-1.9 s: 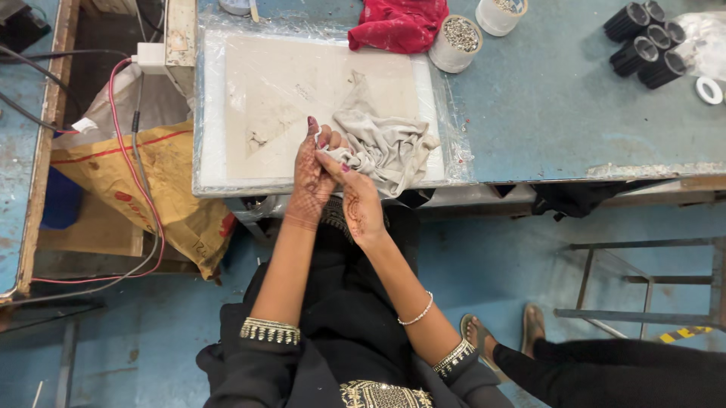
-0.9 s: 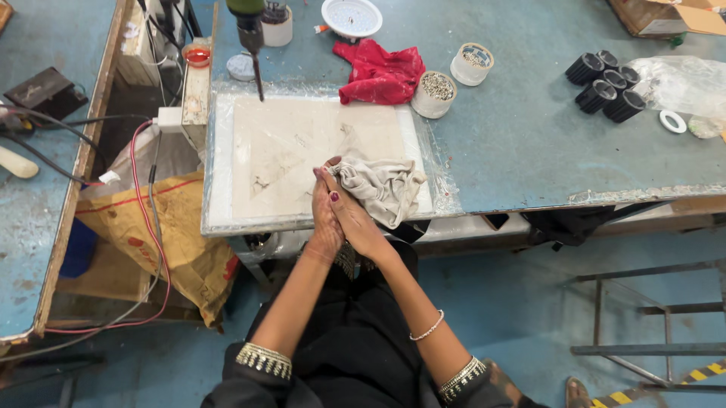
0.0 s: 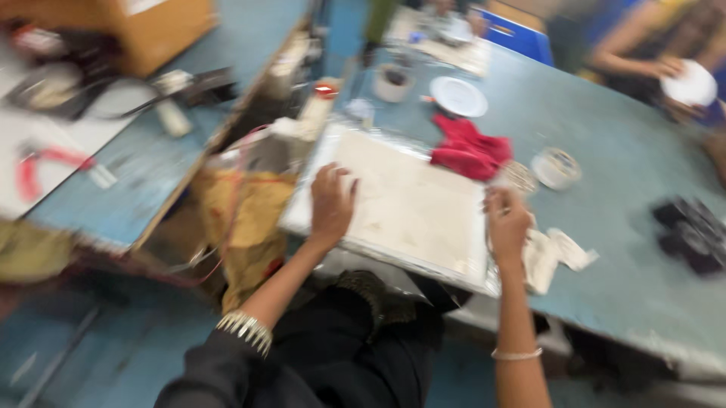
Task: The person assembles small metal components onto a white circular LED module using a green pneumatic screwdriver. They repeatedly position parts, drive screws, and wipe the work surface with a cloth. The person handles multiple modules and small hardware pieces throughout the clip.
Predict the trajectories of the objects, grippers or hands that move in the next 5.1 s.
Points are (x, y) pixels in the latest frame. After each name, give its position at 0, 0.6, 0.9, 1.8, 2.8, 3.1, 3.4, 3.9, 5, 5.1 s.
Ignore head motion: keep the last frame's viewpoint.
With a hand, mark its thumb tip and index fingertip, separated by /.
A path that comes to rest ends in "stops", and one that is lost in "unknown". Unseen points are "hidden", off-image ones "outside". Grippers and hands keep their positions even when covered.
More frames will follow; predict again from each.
left hand: (357, 182)/(346, 172) (355, 177)/(349, 179) (357, 175)/(353, 180) (360, 184)/(356, 183) (361, 188)/(356, 187) (363, 188)/(359, 188) (352, 217)/(341, 241) (291, 314)/(286, 312) (310, 329)/(332, 333) (310, 306)/(331, 302)
right hand: (495, 199)/(491, 197) (393, 197)/(386, 196) (394, 196)/(387, 196) (402, 195)/(395, 195) (404, 199)/(399, 196) (405, 198)/(399, 197) (401, 196)/(394, 195) (408, 191)/(400, 192) (373, 273)/(356, 273) (376, 276)/(363, 274)

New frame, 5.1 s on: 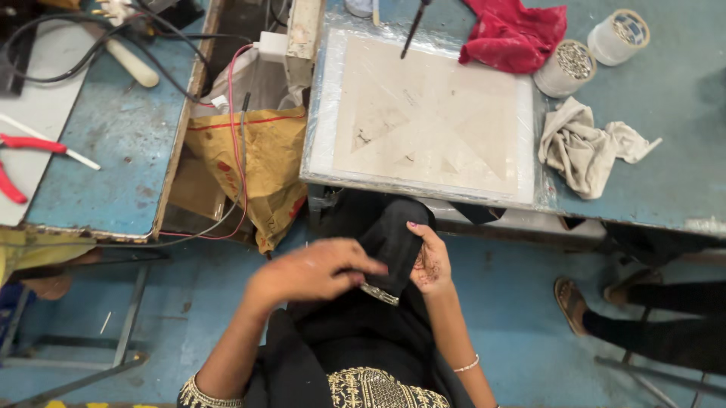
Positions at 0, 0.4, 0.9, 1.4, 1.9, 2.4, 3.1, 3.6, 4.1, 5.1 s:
white round LED module: outside outside outside outside outside outside outside outside outside (258, 164)
left hand: (358, 282)/(379, 273) (366, 139)/(369, 130) (364, 147)/(366, 138) (364, 142)/(366, 134) (366, 143)/(366, 132) (367, 147)/(368, 135) (371, 151)/(374, 142) (361, 160)/(363, 149) (8, 141)/outside (232, 155)/(240, 131)
right hand: (413, 225)/(400, 226) (406, 222)/(396, 226) (436, 290)/(431, 278) (404, 243)/(401, 234) (328, 203)/(323, 197) (379, 220)/(371, 214) (401, 288)/(393, 281) (399, 264)/(402, 247) (399, 290)/(393, 278) (371, 247)/(358, 226)

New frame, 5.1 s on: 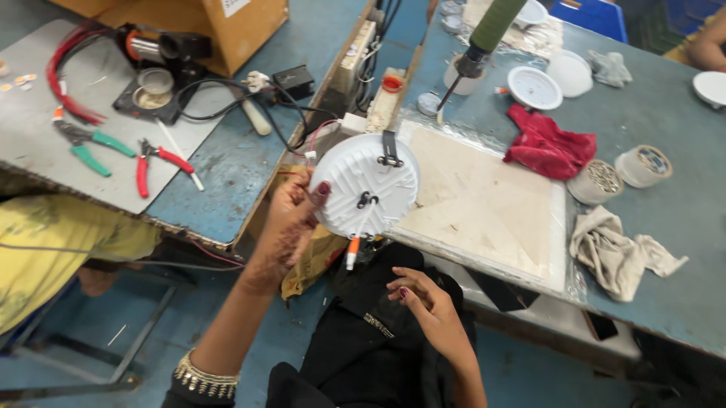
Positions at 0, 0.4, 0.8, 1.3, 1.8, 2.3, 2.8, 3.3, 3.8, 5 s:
white round LED module: (365, 186) (414, 224) (422, 234) (426, 238) (435, 251) (449, 284) (459, 266) (444, 200) stops
left hand: (326, 185)/(332, 171) (394, 265)/(409, 255) (396, 276)/(410, 271) (406, 251)/(409, 243) (416, 276)/(419, 265) (423, 322)/(443, 317) (421, 305)/(441, 288) (427, 193)/(428, 188) (193, 128)/(178, 116) (134, 164)/(101, 157)
right hand: (404, 291)/(395, 271) (450, 277)/(429, 245) (416, 286)/(414, 265) (428, 268)/(421, 269) (431, 279)/(424, 274) (447, 326)/(449, 306) (473, 294)/(469, 280) (456, 231)/(463, 212) (450, 237)/(461, 216) (444, 224)/(455, 203)

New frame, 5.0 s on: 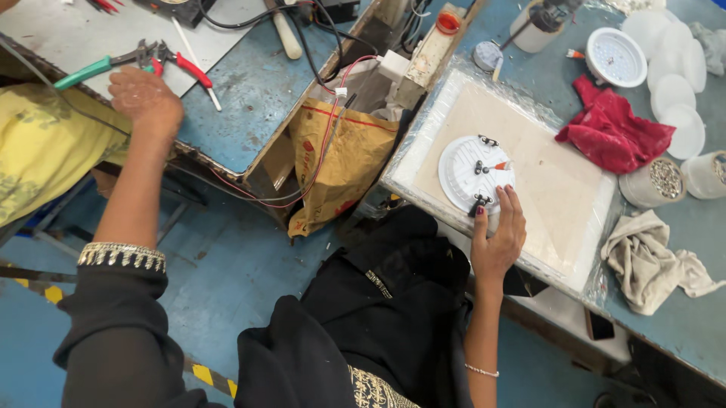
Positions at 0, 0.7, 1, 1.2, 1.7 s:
red-handled wire cutters: (176, 63) (298, 190) (391, 263) (398, 277) (398, 263)
green-handled pliers: (116, 65) (302, 150) (386, 226) (387, 245) (397, 246)
left hand: (159, 89)/(126, 76) (250, 181)/(261, 184) (357, 241)/(358, 249) (365, 254)/(371, 262) (366, 251)/(363, 245)
right hand: (482, 209)/(500, 189) (493, 236)/(507, 231) (433, 284)/(433, 241) (424, 294)/(404, 240) (406, 264)/(400, 266)

